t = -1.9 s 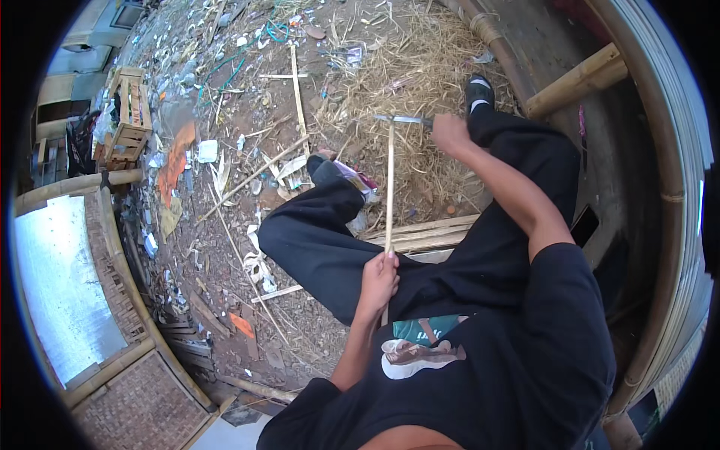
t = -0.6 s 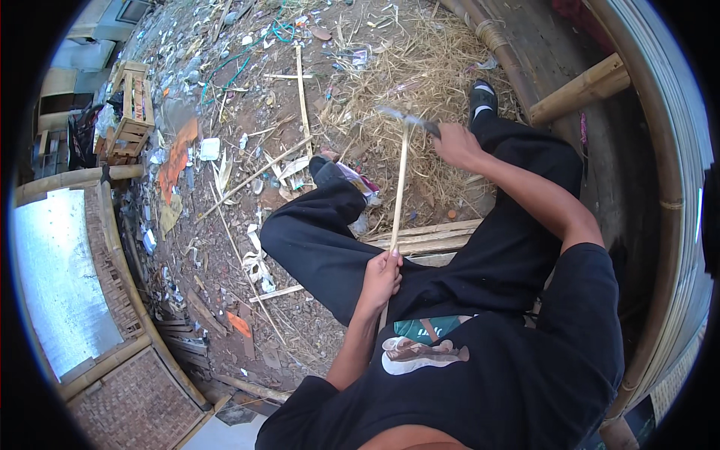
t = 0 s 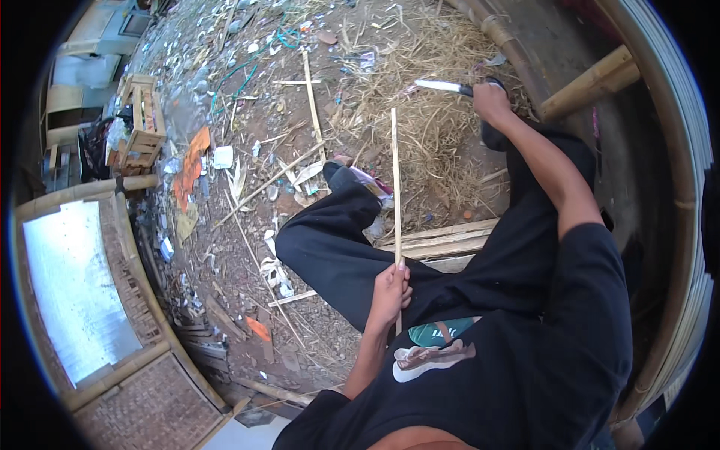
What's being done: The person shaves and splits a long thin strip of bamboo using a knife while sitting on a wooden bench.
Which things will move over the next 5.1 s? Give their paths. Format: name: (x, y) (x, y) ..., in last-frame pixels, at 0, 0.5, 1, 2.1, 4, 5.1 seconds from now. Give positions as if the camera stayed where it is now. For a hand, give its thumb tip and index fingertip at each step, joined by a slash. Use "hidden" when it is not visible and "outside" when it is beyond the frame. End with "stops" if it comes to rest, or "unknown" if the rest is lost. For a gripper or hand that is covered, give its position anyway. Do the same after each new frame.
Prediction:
knife with black handle: (452, 87) (422, 95) (469, 40) (402, 137) (404, 158) (421, 136)
long thin bamboo strip: (397, 219) (413, 232) (445, 242) (415, 200) (396, 188) (416, 238)
left hand: (402, 260)/(406, 275) (408, 252)/(412, 267) (407, 294)/(409, 290) (395, 199)/(400, 202) (403, 198)/(407, 201) (400, 243)/(400, 243)
right hand: (478, 94)/(479, 94) (420, 109)/(423, 127) (441, 45)/(447, 54) (418, 146)/(427, 146) (431, 157)/(437, 154) (442, 144)/(445, 142)

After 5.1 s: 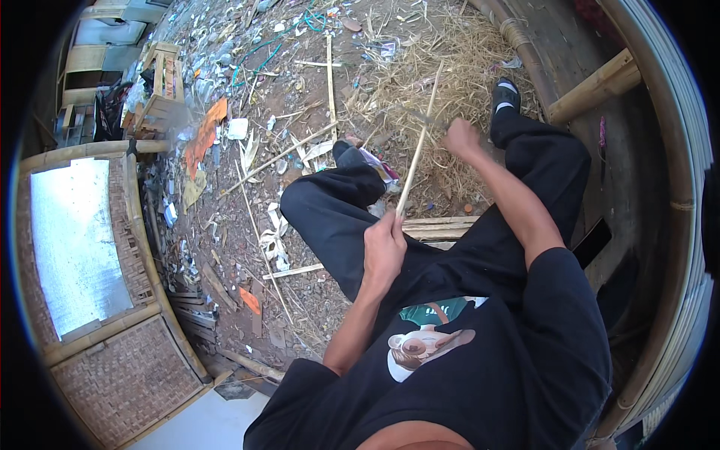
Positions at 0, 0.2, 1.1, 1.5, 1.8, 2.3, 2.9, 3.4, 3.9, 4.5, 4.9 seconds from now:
knife with black handle: (433, 124) (463, 97) (392, 107) (409, 122) (422, 131) (423, 136) (419, 154) (426, 153) (407, 152) (396, 156) (395, 159)
long thin bamboo strip: (405, 193) (405, 209) (283, 153) (283, 157) (289, 157) (305, 152) (302, 133) (302, 133) (299, 144) (209, 136) (206, 135)
long thin bamboo strip: (278, 157) (278, 157) (278, 157) (278, 157) (278, 157) (278, 157) (278, 157) (291, 151) (269, 119) (273, 136) (276, 148)
left hand: (398, 217)/(399, 217) (389, 257)/(390, 254) (325, 204)/(326, 206) (325, 215)/(328, 224) (318, 212)/(319, 220) (340, 206)/(334, 204) (331, 153)/(324, 143) (338, 135)/(338, 132) (309, 90)/(305, 86) (206, 37)/(205, 42) (271, 28)/(271, 36)
right hand: (453, 134)/(456, 132) (479, 114)/(483, 114) (399, 117)/(418, 124) (413, 132)/(431, 139) (414, 138)/(431, 146) (416, 144)/(431, 152) (421, 161)/(433, 162) (430, 160)/(439, 161) (418, 157)/(423, 154) (412, 157)/(418, 151) (412, 158)/(418, 154)

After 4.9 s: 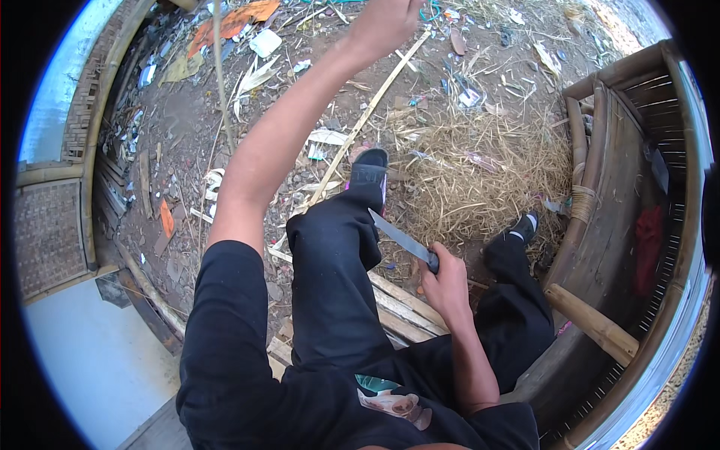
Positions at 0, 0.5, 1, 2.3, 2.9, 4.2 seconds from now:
knife with black handle: (408, 242) (421, 242) (411, 231) (527, 216) (440, 220) (472, 212)
long thin bamboo strip: (221, 84) (273, 346) stops
long thin bamboo strip: (293, 123) (286, 142) (354, 119) (424, 345) (424, 296) (396, 324)
left hand: outside/(412, 1) (365, 12)/(353, 22) (351, 122)/(348, 132) (384, 308)/(382, 314) (408, 256)/(404, 256) (386, 287)/(381, 288)
right hand: (425, 256)/(432, 256) (429, 256)/(436, 254) (425, 250)/(434, 249) (492, 220)/(490, 239) (448, 241)/(457, 236) (471, 230)/(474, 229)

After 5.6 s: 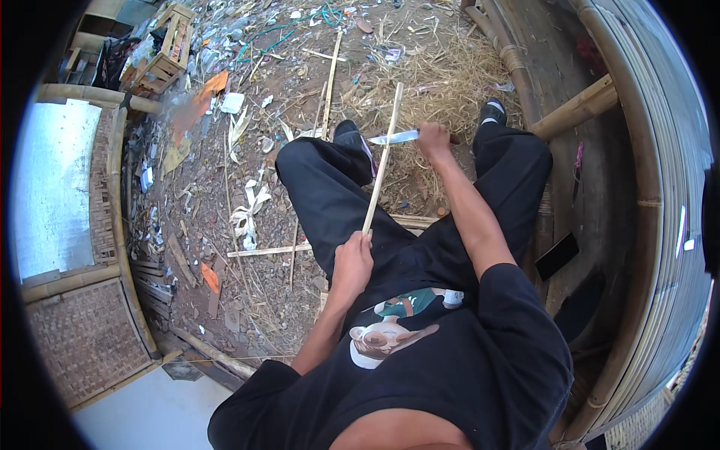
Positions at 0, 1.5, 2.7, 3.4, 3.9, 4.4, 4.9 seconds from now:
knife with black handle: (403, 137) (410, 98) (397, 132) (393, 109) (398, 83) (401, 107) (403, 97)
long thin bamboo strip: (371, 208) (385, 183) (367, 222) (369, 199) (376, 188) (373, 202) (359, 187)
left hand: (365, 229)/(365, 238) (379, 200)/(379, 211) (360, 250)/(358, 259) (363, 225)/(362, 234) (374, 209)/(367, 220) (363, 225)/(360, 237) (351, 213)/(349, 223)
right hand: (419, 122)/(418, 124) (433, 112)/(438, 110) (421, 127)/(423, 126) (418, 124)/(423, 125) (423, 96)/(427, 99) (425, 101)/(431, 100) (400, 129)/(410, 128)

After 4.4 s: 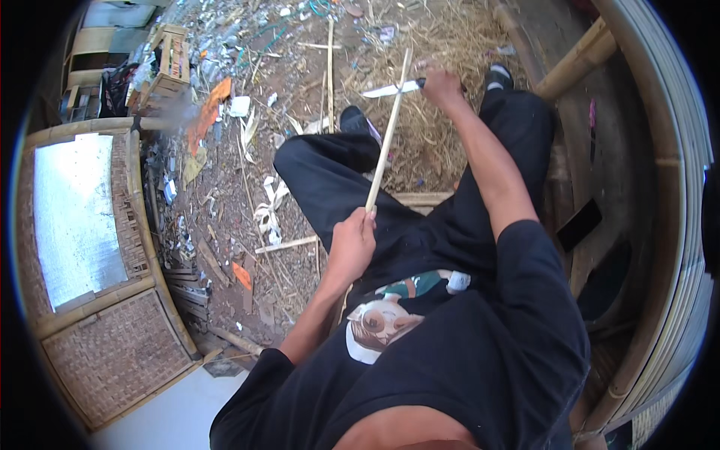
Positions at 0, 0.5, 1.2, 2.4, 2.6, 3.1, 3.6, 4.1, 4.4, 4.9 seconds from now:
knife with black handle: (399, 88) (397, 78) (357, 100) (392, 86) (398, 75) (381, 78) (365, 113) (404, 74) (368, 113) (414, 70)
long thin bamboo strip: (375, 189) (362, 175) (310, 150) (249, 159) (283, 188) (346, 146) (363, 136) (370, 165) (364, 152) (375, 182)
left hand: (367, 212)/(366, 225) (356, 202)/(356, 212) (298, 85)/(310, 93) (220, 173)/(210, 179) (271, 210)/(267, 218) (346, 171)/(353, 184) (360, 150)/(363, 157) (364, 187)/(365, 194) (359, 174)/(356, 185) (364, 221)/(361, 228)
right hand: (423, 78)/(429, 76) (400, 110)/(410, 108) (342, 126)/(345, 141) (419, 68)/(408, 60) (416, 69)/(409, 53) (399, 79)/(409, 79) (388, 114)/(393, 111) (418, 89)/(423, 88) (391, 114)/(397, 113) (434, 80)/(437, 79)

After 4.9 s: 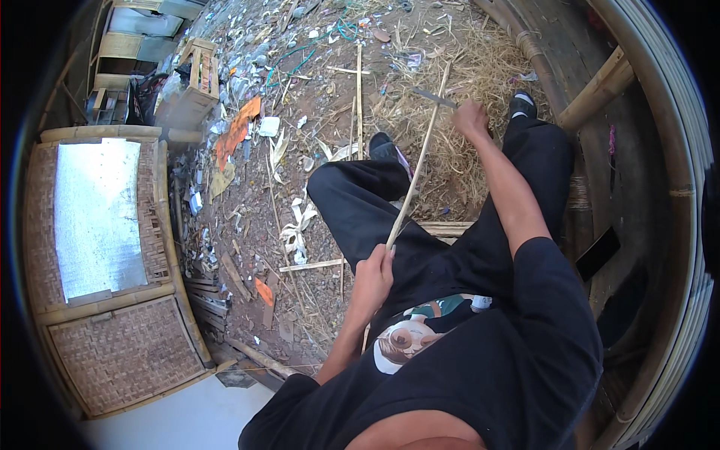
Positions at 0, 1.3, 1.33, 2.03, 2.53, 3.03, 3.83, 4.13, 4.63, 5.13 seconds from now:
knife with black handle: (441, 100) (454, 117) (453, 117) (393, 166) (412, 94) (420, 107) (386, 179) (451, 80) (375, 159) (378, 143)
long thin bamboo strip: (403, 211) (394, 232) (394, 229) (375, 216) (359, 216) (380, 219) (370, 219) (364, 217) (368, 212) (324, 222)
left hand: (391, 249)/(387, 255) (374, 300)/(373, 309) (372, 294)/(372, 304) (361, 281)/(363, 294) (353, 276)/(359, 289) (361, 285)/(361, 295) (355, 283)/(357, 291) (353, 285)/(355, 295) (355, 267)/(359, 283) (335, 271)/(345, 285)
right hand: (460, 110)/(462, 109) (457, 124)/(466, 126) (455, 124)/(464, 126) (422, 140)/(438, 132) (437, 107)/(445, 110) (431, 134)/(442, 133) (424, 152)/(434, 146) (465, 91)/(474, 98) (409, 156)/(416, 151) (406, 148)/(414, 149)

